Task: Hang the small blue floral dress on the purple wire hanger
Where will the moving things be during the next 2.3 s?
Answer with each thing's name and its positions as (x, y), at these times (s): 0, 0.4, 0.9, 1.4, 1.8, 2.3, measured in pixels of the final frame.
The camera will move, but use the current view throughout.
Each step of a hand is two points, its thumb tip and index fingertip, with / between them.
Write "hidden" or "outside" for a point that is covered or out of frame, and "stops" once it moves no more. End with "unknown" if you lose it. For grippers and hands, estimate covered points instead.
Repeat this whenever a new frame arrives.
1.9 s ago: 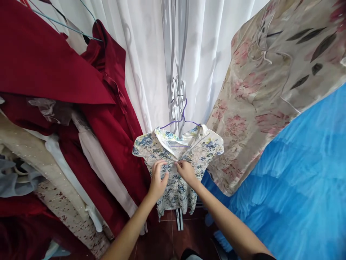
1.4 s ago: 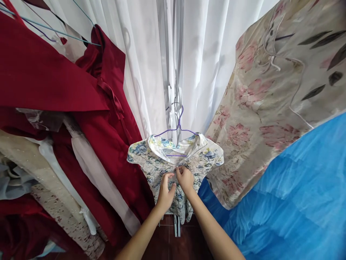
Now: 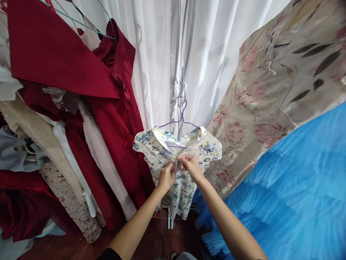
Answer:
small blue floral dress: (177, 162) (179, 164) (173, 167) (178, 168) (172, 203) (189, 211)
left hand: (176, 172)/(177, 172) (181, 186)/(183, 185) (175, 128)/(176, 131) unknown
right hand: (178, 156)/(179, 164) (182, 131)/(181, 136) (179, 139)/(183, 145) (181, 167)/(184, 173) (179, 202)/(179, 192) (195, 189)/(195, 195)

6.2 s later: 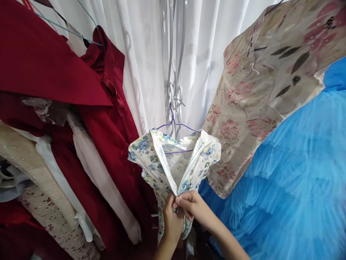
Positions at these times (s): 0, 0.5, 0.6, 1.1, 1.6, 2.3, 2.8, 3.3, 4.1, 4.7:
small blue floral dress: (174, 172) (182, 174) (184, 175) (179, 168) (177, 180) (194, 220) (208, 174) (193, 175) (180, 173) (168, 176)
purple wire hanger: (175, 133) (175, 133) (175, 133) (175, 133) (175, 133) (175, 133) (175, 133) (175, 133) (176, 126) (150, 127)
left hand: (183, 201)/(182, 199) (190, 207)/(193, 205) (188, 194)/(190, 189) (158, 131)/(161, 133) (143, 171)/(144, 170) (185, 208)/(186, 210) (186, 174)/(177, 184) (155, 169)/(152, 178) (148, 137)/(144, 135) (140, 138)/(138, 140)
right hand: (175, 194)/(175, 208) (180, 134)/(184, 146) (182, 136)/(181, 145) (177, 152)/(178, 160) (183, 180)/(184, 192) (195, 189)/(196, 203) (222, 119)/(220, 123) (198, 126)/(195, 129) (208, 139)/(202, 141) (204, 143)/(194, 152)

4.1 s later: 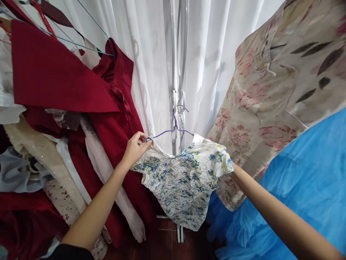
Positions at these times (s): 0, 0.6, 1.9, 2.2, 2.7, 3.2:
small blue floral dress: (181, 181) (167, 183) (176, 184) (175, 177) (173, 174) (184, 176)
purple wire hanger: (175, 136) (152, 135) (183, 138) stops
left hand: (151, 142)/(147, 140) (144, 143)/(142, 144) (159, 188)/(171, 183) (164, 199)/(166, 194) (164, 196)/(160, 191) (191, 207)/(190, 212)
right hand: (213, 147)/(207, 149) (204, 154)/(195, 162) (203, 217)/(197, 225) (183, 194)/(184, 200) (184, 195)/(186, 206) (190, 153)/(194, 159)

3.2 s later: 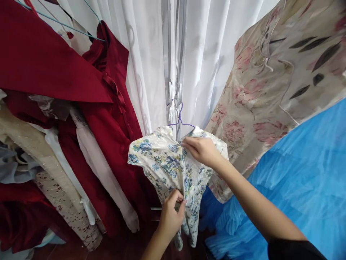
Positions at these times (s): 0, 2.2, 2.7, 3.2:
small blue floral dress: (177, 170) (200, 208) (195, 205) (191, 202)
left hand: (183, 200)/(181, 204) (202, 207)/(200, 199) unknown

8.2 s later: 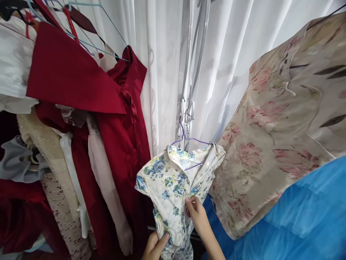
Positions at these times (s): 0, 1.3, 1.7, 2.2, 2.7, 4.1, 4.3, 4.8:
small blue floral dress: (177, 191) (182, 191) (174, 189) (172, 176) (188, 205) (182, 201) (175, 189) (176, 194)
left hand: (167, 231)/(168, 226) (178, 228)/(179, 230) (171, 183)/(174, 176) (141, 138)/(143, 140) (163, 179)/(164, 181) (149, 198)/(150, 201) (126, 166)/(131, 166) (143, 140)/(141, 144)
right hand: (186, 197)/(188, 204) (189, 164)/(190, 171) (182, 155)/(183, 161) (181, 171)/(186, 179) (199, 217)/(201, 221) unknown

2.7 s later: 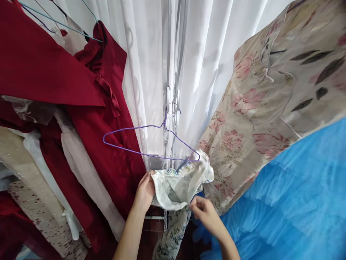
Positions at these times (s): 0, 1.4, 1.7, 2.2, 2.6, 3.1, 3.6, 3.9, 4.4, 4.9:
small blue floral dress: (178, 195) (171, 193) (164, 182) (166, 187) (174, 195) (123, 230) (169, 190) (164, 199) (164, 182) (164, 189)
purple wire hanger: (157, 139) (157, 139) (157, 139) (157, 139) (148, 133) (145, 183) (189, 137) (174, 142) stops
left hand: (153, 174)/(154, 175) (138, 195)/(139, 198) (111, 165)/(117, 165) (127, 136)/(126, 140) (138, 133)/(131, 143) (185, 160)/(185, 164) unknown

